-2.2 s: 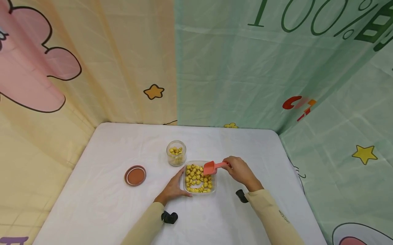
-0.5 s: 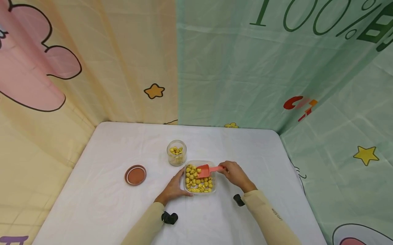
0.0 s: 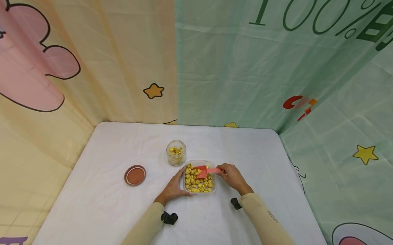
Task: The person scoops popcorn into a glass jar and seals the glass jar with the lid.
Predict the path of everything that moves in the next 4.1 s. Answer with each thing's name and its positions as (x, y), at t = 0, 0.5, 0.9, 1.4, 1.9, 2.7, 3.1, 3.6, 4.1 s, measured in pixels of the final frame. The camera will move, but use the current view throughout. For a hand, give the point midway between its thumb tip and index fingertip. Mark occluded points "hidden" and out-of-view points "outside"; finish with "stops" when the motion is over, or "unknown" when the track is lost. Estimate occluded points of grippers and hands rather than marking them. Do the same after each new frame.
pink plastic scoop: (204, 171) (203, 173) (202, 173) (202, 173) (206, 173) (207, 174) (207, 172) (208, 168) (207, 164)
scoopful of yellow popcorn: hidden (196, 174) (196, 174) (196, 174) (198, 174) (198, 174) (198, 171) (199, 168) (199, 164)

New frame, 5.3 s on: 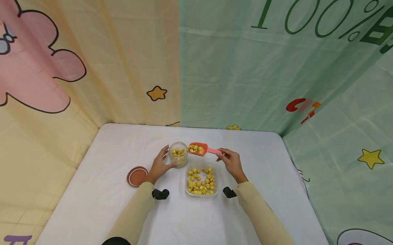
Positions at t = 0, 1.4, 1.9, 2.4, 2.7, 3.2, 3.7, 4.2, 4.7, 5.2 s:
pink plastic scoop: (203, 150) (195, 146) (193, 145) (192, 144) (192, 145) (192, 146) (193, 148) (199, 150) (205, 155) (210, 163)
scoopful of yellow popcorn: (196, 148) (187, 147) (186, 146) hidden hidden hidden hidden hidden hidden hidden
left hand: (172, 155) (176, 152) (176, 152) (176, 152) (176, 152) (176, 152) (175, 152) (173, 155) (168, 163) (170, 172)
right hand: (215, 153) (205, 147) (202, 145) (201, 144) (201, 145) (203, 149) (205, 150) (212, 153) (219, 159) (224, 165)

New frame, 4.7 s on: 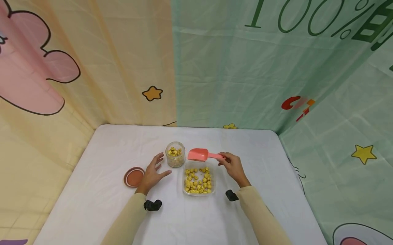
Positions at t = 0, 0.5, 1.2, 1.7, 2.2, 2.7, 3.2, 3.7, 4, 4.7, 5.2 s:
pink plastic scoop: (202, 154) (206, 162) (211, 170) (212, 174) (211, 176) (211, 177) (210, 179) (206, 181) (205, 181) (203, 181) (200, 181)
left hand: (165, 163) (167, 172) (176, 181) (182, 185) (186, 184) stops
right hand: (215, 158) (220, 164) (225, 172) (225, 175) (223, 176) (221, 175) (217, 177) (214, 180) (216, 181) (212, 184) (209, 184)

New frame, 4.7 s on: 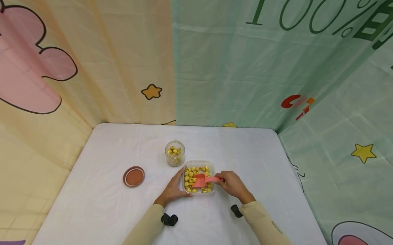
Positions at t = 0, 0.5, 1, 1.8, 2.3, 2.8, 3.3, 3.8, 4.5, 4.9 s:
pink plastic scoop: (203, 180) (200, 181) (200, 180) (201, 179) (204, 178) (207, 177) (209, 173) (208, 170) (207, 162) (206, 158)
scoopful of yellow popcorn: hidden hidden (191, 181) (191, 180) (192, 178) (195, 175) (196, 172) (196, 169) (197, 161) (196, 157)
left hand: (187, 182) (187, 182) (187, 182) (187, 181) (187, 182) (187, 182) (187, 182) (185, 182) (170, 177) (166, 168)
right hand: (212, 183) (209, 183) (210, 181) (211, 180) (215, 180) (219, 180) (220, 177) (219, 175) (219, 166) (218, 161)

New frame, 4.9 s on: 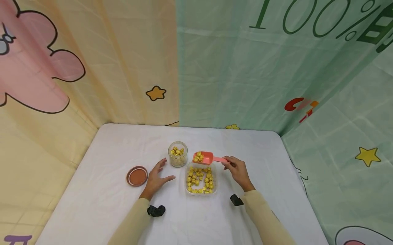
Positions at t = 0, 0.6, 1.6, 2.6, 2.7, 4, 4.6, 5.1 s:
pink plastic scoop: (208, 159) (206, 152) (198, 145) (194, 144) (193, 144) (193, 145) (196, 145) (201, 151)
scoopful of yellow popcorn: (198, 157) (197, 150) (189, 145) (185, 146) (185, 147) hidden hidden hidden
left hand: (169, 168) (170, 159) (174, 152) (174, 152) (174, 152) (175, 152) (173, 153) (170, 158)
right hand: (220, 162) (218, 155) (210, 148) (203, 145) (202, 144) (203, 145) (208, 147) (215, 152)

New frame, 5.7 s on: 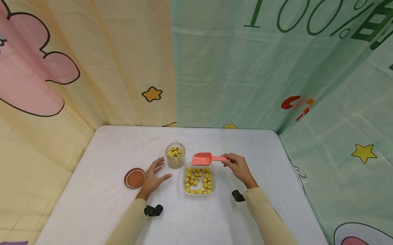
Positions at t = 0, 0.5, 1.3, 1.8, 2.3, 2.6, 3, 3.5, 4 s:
pink plastic scoop: (206, 159) (210, 164) (212, 169) (210, 170) (209, 170) (209, 170) (207, 171) (206, 172) (204, 172)
left hand: (166, 167) (169, 177) (178, 182) (184, 184) stops
right hand: (220, 160) (224, 165) (224, 169) (221, 170) (218, 172) (217, 171) (217, 173) stops

